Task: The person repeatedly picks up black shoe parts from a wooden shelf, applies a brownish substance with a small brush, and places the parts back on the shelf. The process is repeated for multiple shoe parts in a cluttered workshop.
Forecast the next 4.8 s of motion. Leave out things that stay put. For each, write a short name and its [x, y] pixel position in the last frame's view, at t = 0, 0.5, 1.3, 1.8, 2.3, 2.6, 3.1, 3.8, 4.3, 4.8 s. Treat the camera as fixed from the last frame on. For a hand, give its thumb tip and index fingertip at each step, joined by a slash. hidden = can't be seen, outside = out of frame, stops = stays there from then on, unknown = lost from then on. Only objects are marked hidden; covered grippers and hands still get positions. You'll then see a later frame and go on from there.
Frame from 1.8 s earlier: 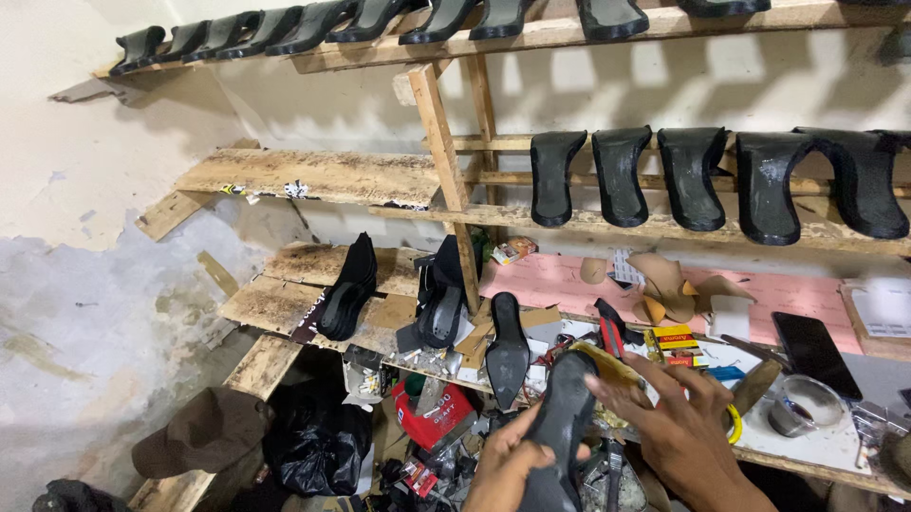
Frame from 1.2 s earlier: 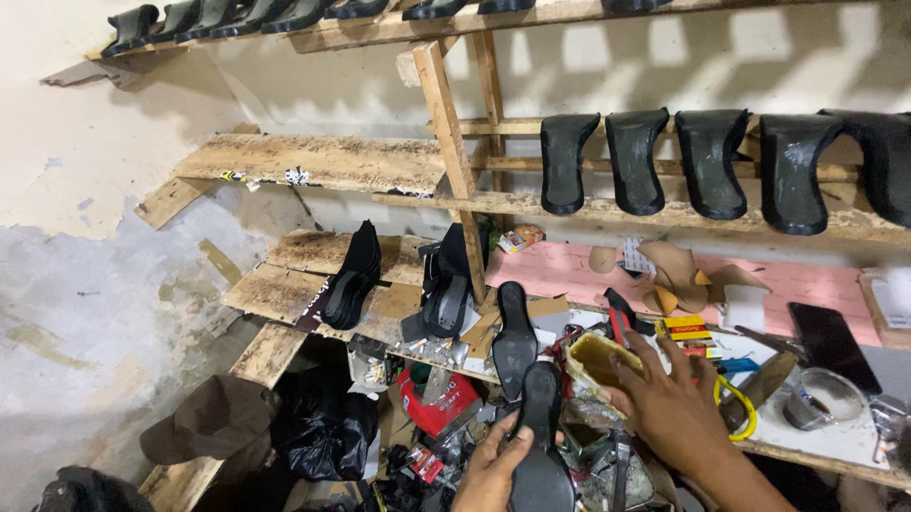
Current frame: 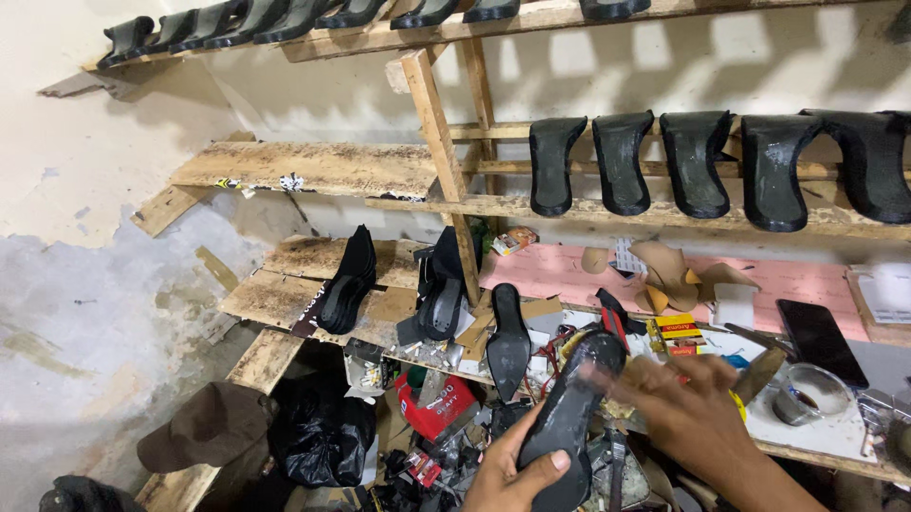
black pointed shoe sole: [565, 424] [565, 422] [542, 401] [578, 398] [574, 388] [567, 385] [555, 375] [513, 342] [533, 352] [578, 413]
left hand: [562, 453]/[551, 401] [562, 451]/[553, 399] [538, 438]/[533, 405] [561, 446]/[559, 396] [560, 432]/[562, 385] [556, 416]/[555, 370] [563, 409]/[552, 369] [534, 371]/[507, 330] [532, 342]/[520, 316] [574, 375]/[575, 343]
right hand: [651, 401]/[592, 381] [602, 415]/[559, 394] [649, 356]/[614, 364] [621, 408]/[574, 385] [639, 378]/[628, 328] [626, 417]/[589, 399] [648, 414]/[597, 383] [621, 457]/[586, 436] [641, 412]/[626, 386] [644, 361]/[608, 344]

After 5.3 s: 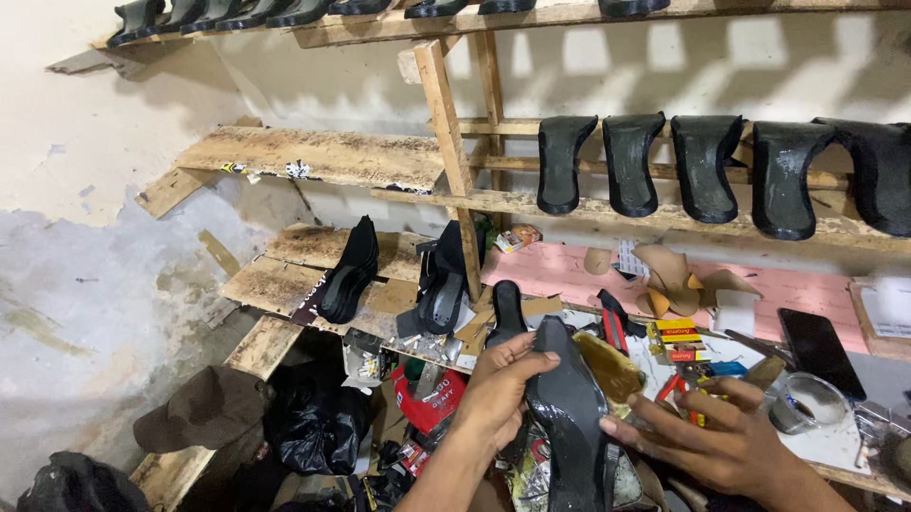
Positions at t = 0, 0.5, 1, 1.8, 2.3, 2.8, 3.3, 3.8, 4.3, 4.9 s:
black pointed shoe sole: [569, 410] [575, 428] [492, 342] [553, 371] [552, 380] [521, 367] [496, 199] stops
black pointed shoe sole: [350, 270] [350, 270] [350, 270] [350, 270] [350, 270] [350, 270] [350, 270] [350, 270] [353, 266] [314, 307]
left hand: [553, 359]/[558, 338] [567, 383]/[575, 346] [432, 342]/[431, 349] [544, 444]/[537, 379] [542, 418]/[552, 374] [496, 414]/[503, 371] [488, 202]/[486, 185] [484, 307]/[478, 298] [366, 294]/[324, 288] [351, 345]/[338, 342]
right hand: [639, 440]/[617, 429] [651, 389]/[583, 362] [613, 394]/[614, 350] [612, 416]/[564, 385] [632, 424]/[546, 411] [670, 383]/[624, 333] [654, 423]/[638, 386] [657, 417]/[650, 370] [669, 386]/[667, 372] [636, 418]/[635, 376]

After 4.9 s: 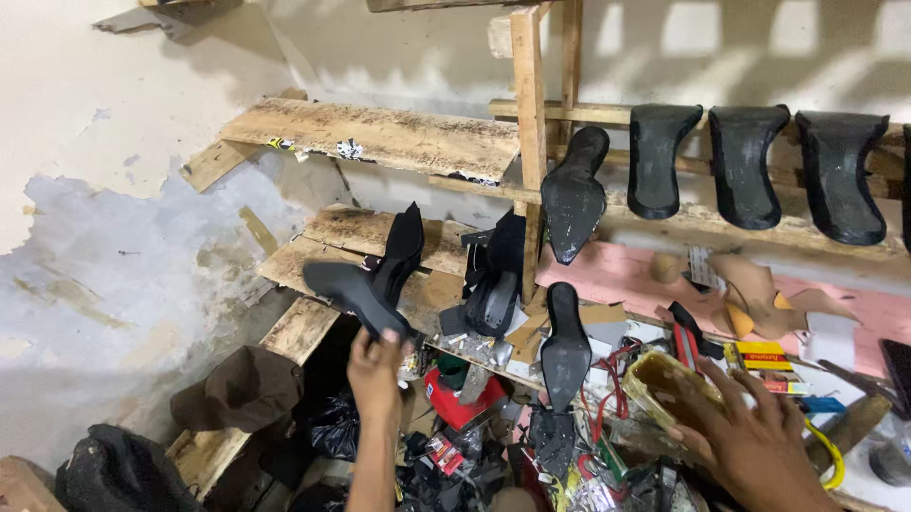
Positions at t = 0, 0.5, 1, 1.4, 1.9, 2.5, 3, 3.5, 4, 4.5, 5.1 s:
black pointed shoe sole: [359, 297] [449, 405] [641, 480] [703, 475] [706, 463] [682, 491] [625, 464] [598, 458] [692, 495] [686, 484] [635, 459]
left hand: [389, 336]/[374, 330] [384, 388]/[380, 381] [621, 445]/[609, 406] [657, 455]/[649, 414] [659, 452]/[648, 409] [651, 449]/[647, 418] [595, 411]/[587, 398] [595, 463]/[581, 432] outside/[636, 440] [638, 498]/[628, 427] [615, 467]/[598, 416]
right hand: [691, 438]/[691, 394] [682, 424]/[693, 394] [699, 419]/[679, 398] [688, 460]/[692, 403] [717, 448]/[681, 411] [711, 443]/[656, 405] [705, 430]/[681, 377] [688, 412]/[678, 398] [735, 439]/[696, 392] [722, 452]/[678, 401] [698, 442]/[651, 393]

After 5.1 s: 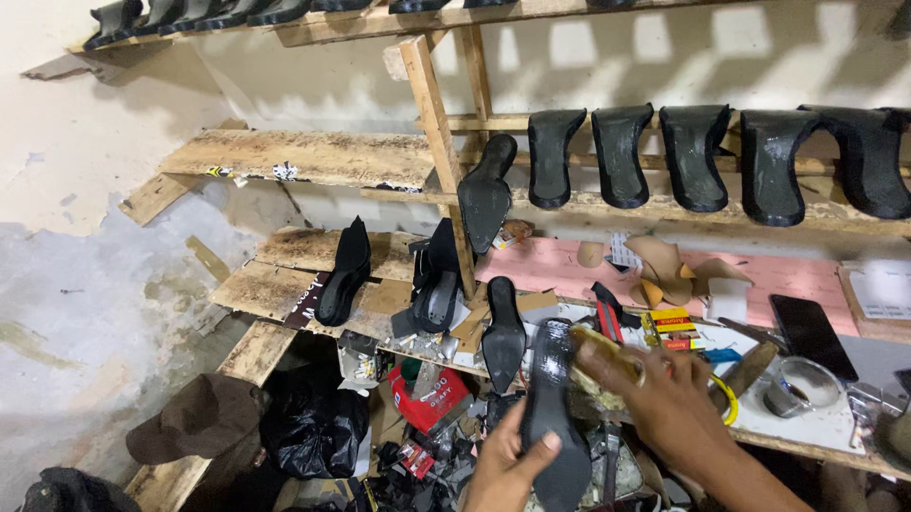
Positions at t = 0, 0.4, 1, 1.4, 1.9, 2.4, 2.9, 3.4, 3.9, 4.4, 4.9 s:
black pointed shoe sole: [552, 420] [537, 422] [587, 411] [570, 383] [555, 361] [515, 335] [503, 361] [571, 407] [581, 413] [518, 372] [517, 393]
left hand: [557, 440]/[544, 397] [534, 439]/[529, 410] [571, 446]/[581, 411] [560, 412]/[565, 381] [568, 383]/[557, 353] [544, 354]/[510, 333] [500, 370]/[462, 322] [571, 373]/[573, 346] [567, 365]/[573, 338] [499, 336]/[489, 329] [522, 447]/[511, 400]
right hand: [633, 409]/[589, 370] [617, 379]/[617, 361] [634, 412]/[576, 393] [625, 417]/[591, 397] [645, 428]/[597, 387] [614, 462]/[583, 447] [615, 393]/[616, 353] [642, 373]/[621, 371] [640, 384]/[584, 355] [638, 390]/[604, 358] [618, 384]/[605, 368]

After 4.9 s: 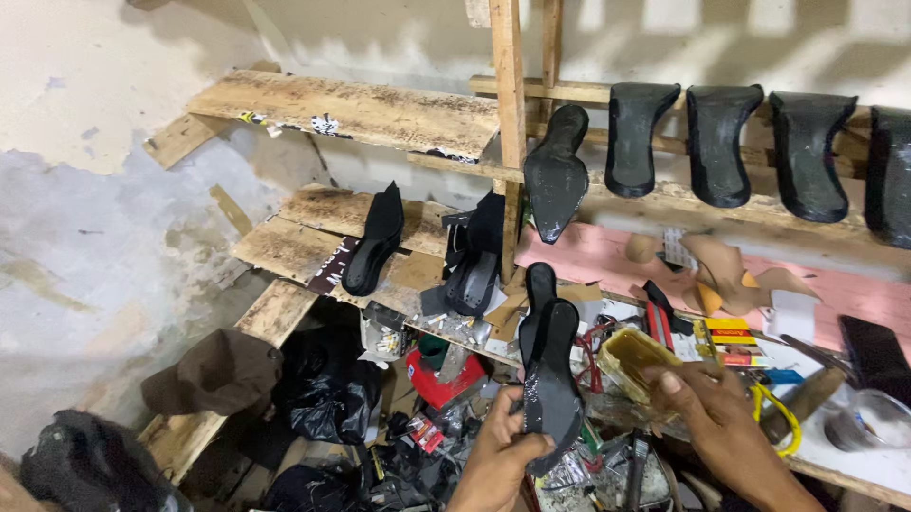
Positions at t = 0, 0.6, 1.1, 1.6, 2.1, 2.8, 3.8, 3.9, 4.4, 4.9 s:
black pointed shoe sole: [549, 387] [581, 388] [584, 409] [450, 199] [465, 151] stops
black pointed shoe sole: [374, 240] [374, 240] [374, 240] [374, 240] [374, 240] [374, 240] [363, 299] [371, 361] [563, 444] [619, 425]
left hand: [547, 442]/[538, 391] [579, 427]/[585, 376] [540, 459]/[557, 422] [445, 233]/[433, 207] [421, 181]/[414, 183] [454, 284]/[445, 267] [326, 335]/[299, 332] [326, 366]/[325, 366] [560, 408]/[564, 398] [616, 447]/[605, 403]
right hand: [656, 388]/[641, 369] [672, 447]/[578, 414] [667, 421]/[625, 368] [708, 406]/[686, 377] [692, 376]/[695, 361] [700, 416]/[697, 380] [661, 417]/[655, 374] [657, 404]/[654, 376] [670, 424]/[674, 398] [658, 432]/[658, 371]

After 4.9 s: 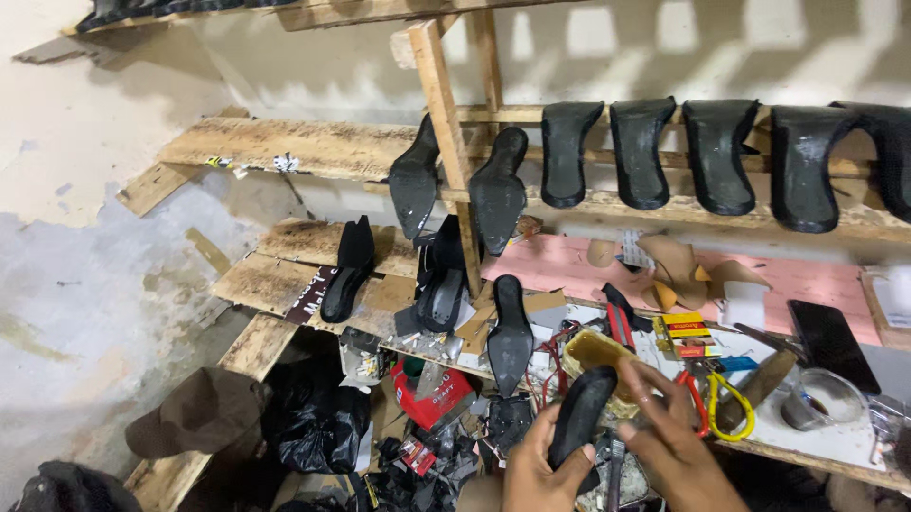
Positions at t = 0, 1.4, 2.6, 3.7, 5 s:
black pointed shoe sole: [581, 424] [575, 443] [573, 442] [553, 418] [562, 404]
left hand: [590, 448]/[578, 406] [581, 464]/[582, 414] [567, 468]/[570, 409] [550, 454]/[549, 406] [552, 438]/[554, 388]
right hand: [629, 429]/[624, 370] [657, 425]/[609, 375] [650, 414]/[592, 379] [634, 388]/[614, 379] [629, 428]/[590, 402]

